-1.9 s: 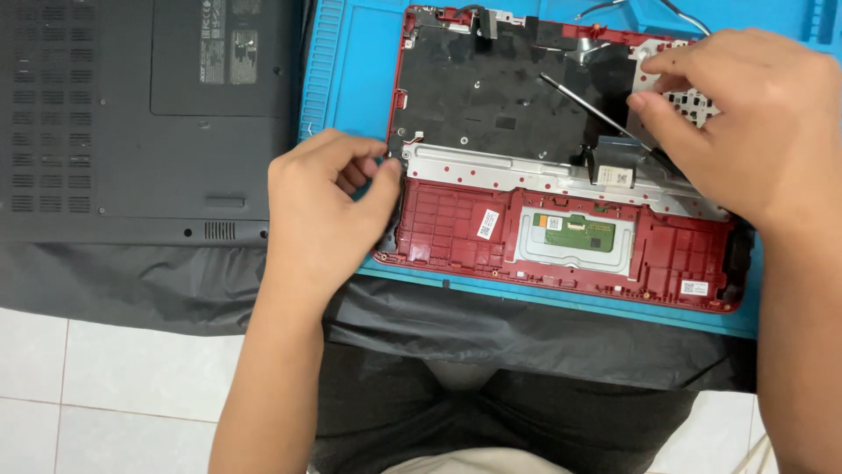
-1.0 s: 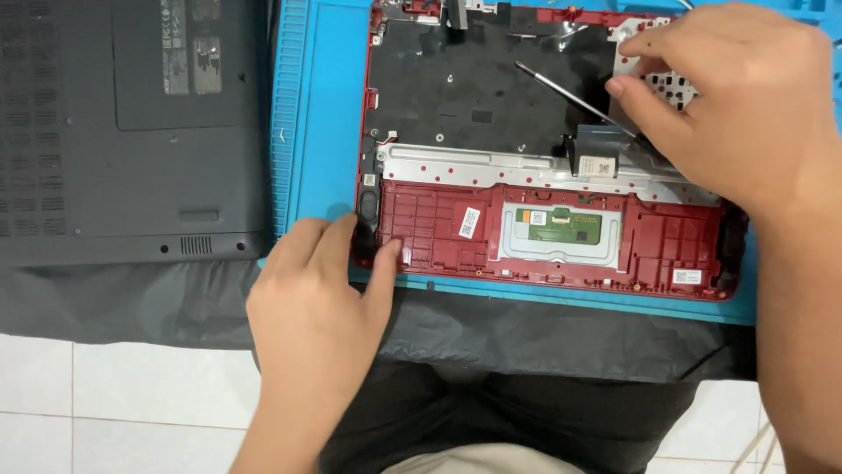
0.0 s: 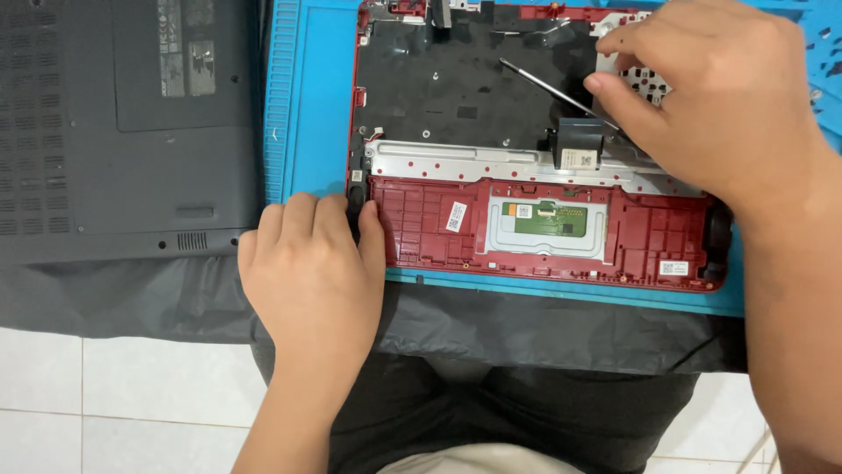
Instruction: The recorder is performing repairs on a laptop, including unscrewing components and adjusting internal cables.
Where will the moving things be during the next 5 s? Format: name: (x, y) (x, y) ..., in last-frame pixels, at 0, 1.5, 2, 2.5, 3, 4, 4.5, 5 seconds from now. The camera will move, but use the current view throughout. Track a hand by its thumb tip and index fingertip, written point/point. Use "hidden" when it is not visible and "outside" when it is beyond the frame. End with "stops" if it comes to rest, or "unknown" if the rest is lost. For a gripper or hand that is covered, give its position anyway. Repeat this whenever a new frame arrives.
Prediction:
black laptop speaker with white connector: (357, 200) (348, 226) (347, 229) (355, 225) (358, 231) (356, 212) (385, 246) (422, 258)
left hand: (369, 206)/(344, 227) (350, 275)/(342, 243) (360, 281)/(344, 236) (391, 269)/(345, 227) (378, 273)/(351, 241) (378, 204)/(362, 187) (393, 235)/(389, 221) (414, 229)/(414, 228)
right hand: (612, 81)/(623, 62) (376, 182)/(355, 181) (369, 183)/(348, 185) (382, 196)/(336, 189) (367, 178)/(336, 170) (393, 110)/(383, 78) (480, 207)/(483, 175) (473, 188)/(489, 167)

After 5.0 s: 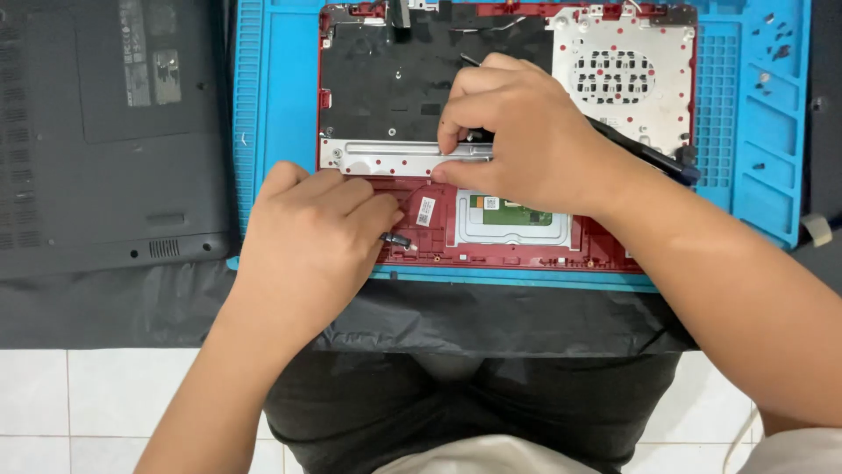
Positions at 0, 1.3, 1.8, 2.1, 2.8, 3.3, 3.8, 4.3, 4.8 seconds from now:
black laptop speaker with white connector: (392, 240) (406, 187) (466, 209) (490, 211) (482, 166) (509, 185) (503, 201) (503, 209) (519, 197)
black ribbon cable with white label: (512, 145) (512, 145) (512, 145) (521, 148) (535, 124) (531, 124) (533, 135) (536, 139) (541, 136)
left hand: (388, 216)/(387, 214) (416, 187)/(445, 154) (453, 198)/(465, 178) (513, 208)/(486, 184) (534, 181)/(488, 181) (516, 189)/(530, 164) (494, 203)/(518, 180) (491, 192)/(502, 181) (505, 178)/(510, 168)
right hand: (444, 174)/(457, 153) (497, 176)/(476, 137) (545, 187)/(504, 96) (540, 189)/(504, 96) (550, 165)/(540, 52) (548, 175)/(538, 81) (559, 179)/(531, 86) stops

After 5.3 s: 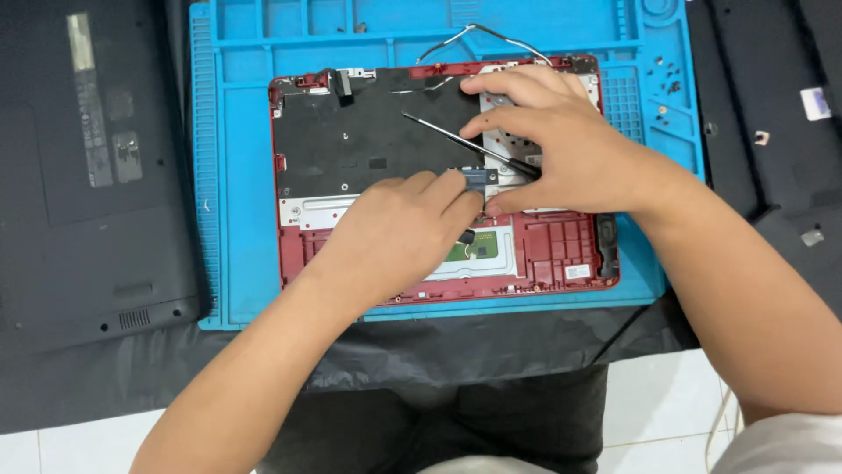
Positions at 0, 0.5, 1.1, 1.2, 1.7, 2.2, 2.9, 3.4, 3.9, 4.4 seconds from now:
black laptop speaker with white connector: (466, 237) (466, 246) (456, 248) (456, 248) (454, 255) (472, 247) (515, 257) (480, 224) (486, 264) (472, 239)
black ribbon cable with white label: (479, 180) (476, 180) (473, 186) (474, 186) (477, 179) (477, 179) (469, 179) (467, 177) (465, 174) (465, 168)
left hand: (453, 225)/(461, 210) (449, 236)/(456, 225) (444, 248)/(456, 223) (449, 248)/(456, 223) (440, 250)/(458, 230) (454, 235)/(470, 213) (502, 241)/(501, 228) (505, 207)/(478, 214) (507, 253)/(489, 249) (531, 231)/(491, 225)
right hand: (499, 213)/(469, 140) (499, 216)/(468, 137) (498, 217)/(468, 141) (500, 217)/(468, 141) (514, 214)/(473, 141) (517, 213)/(472, 141) (523, 211)/(483, 135) (541, 211)/(495, 123) (541, 215)/(491, 130) (565, 202)/(513, 111)

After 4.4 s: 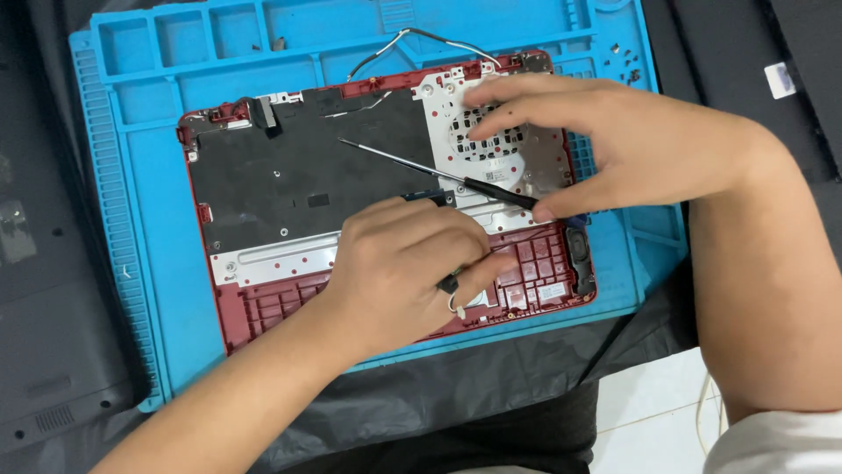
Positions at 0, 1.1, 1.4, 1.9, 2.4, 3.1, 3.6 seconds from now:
black laptop speaker with white connector: (447, 283) (421, 241) (408, 232) (416, 227) (407, 241) hidden hidden
black laptop speaker: (579, 255) (584, 256) (594, 238) (458, 215) (445, 192) (324, 193) (420, 146)
left hand: (510, 266)/(466, 265) (486, 221)/(460, 217) (471, 207)/(451, 203) (497, 238)/(466, 163) (478, 223)/(461, 125) (379, 181)/(391, 88) (449, 222)/(450, 103)
right hand: (541, 222)/(473, 132) (566, 238)/(539, 208) (595, 230)/(542, 190) (476, 193)/(505, 166) (469, 217)/(479, 175) (434, 249)/(422, 197) (429, 257)/(418, 193)

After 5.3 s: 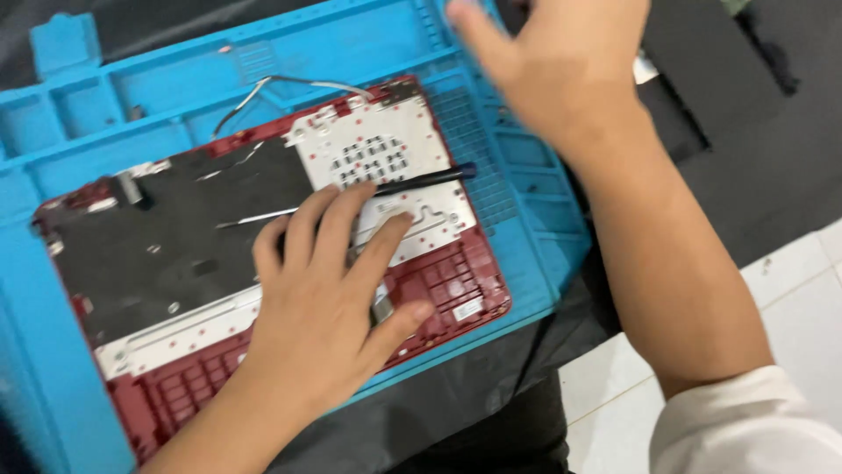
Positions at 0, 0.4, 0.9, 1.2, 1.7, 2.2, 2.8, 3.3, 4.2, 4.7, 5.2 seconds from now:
black-handled screwdriver: (368, 192) (368, 192) (358, 202) (358, 202) (360, 207) (354, 210) (356, 207) (362, 211) (363, 182) (434, 23) (397, 66)
left hand: (424, 304)/(400, 220) (366, 264)/(366, 218) (313, 240)/(308, 200) (316, 240)/(314, 210) (323, 249)/(311, 216) (315, 241)/(311, 213) (304, 232)/(311, 215) (299, 245)/(297, 230) (280, 212)/(248, 195) (364, 295)/(347, 279) (365, 287)/(353, 260)

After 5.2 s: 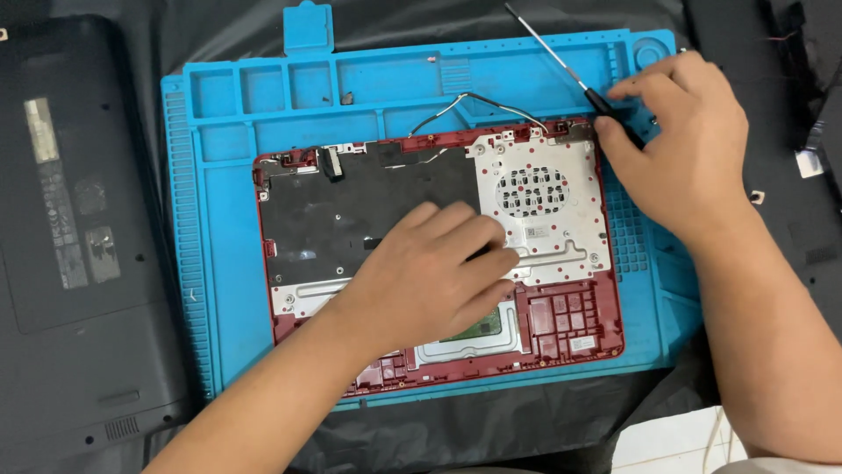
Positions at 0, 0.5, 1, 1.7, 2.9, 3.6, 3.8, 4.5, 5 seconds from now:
black-handled screwdriver: (589, 95) (567, 70) stops
black antenna tab with wire: (571, 130) (553, 130) (550, 125) (567, 126) (562, 116) (530, 122) stops
left hand: (504, 293)/(503, 265) (502, 298)/(510, 232) (503, 293)/(512, 227) (510, 294)/(515, 227) (505, 288)/(509, 221) (508, 295)/(509, 233) (511, 295)/(508, 231) (512, 293)/(508, 225) (516, 298)/(515, 224)
right hand: (601, 124)/(616, 98) (558, 146)/(552, 122) (559, 135)/(560, 131) (572, 115)/(603, 101) (558, 115)/(576, 104) (316, 211)/(290, 181) (294, 198)/(270, 173) (284, 198)/(242, 179) (277, 164)/(250, 162)

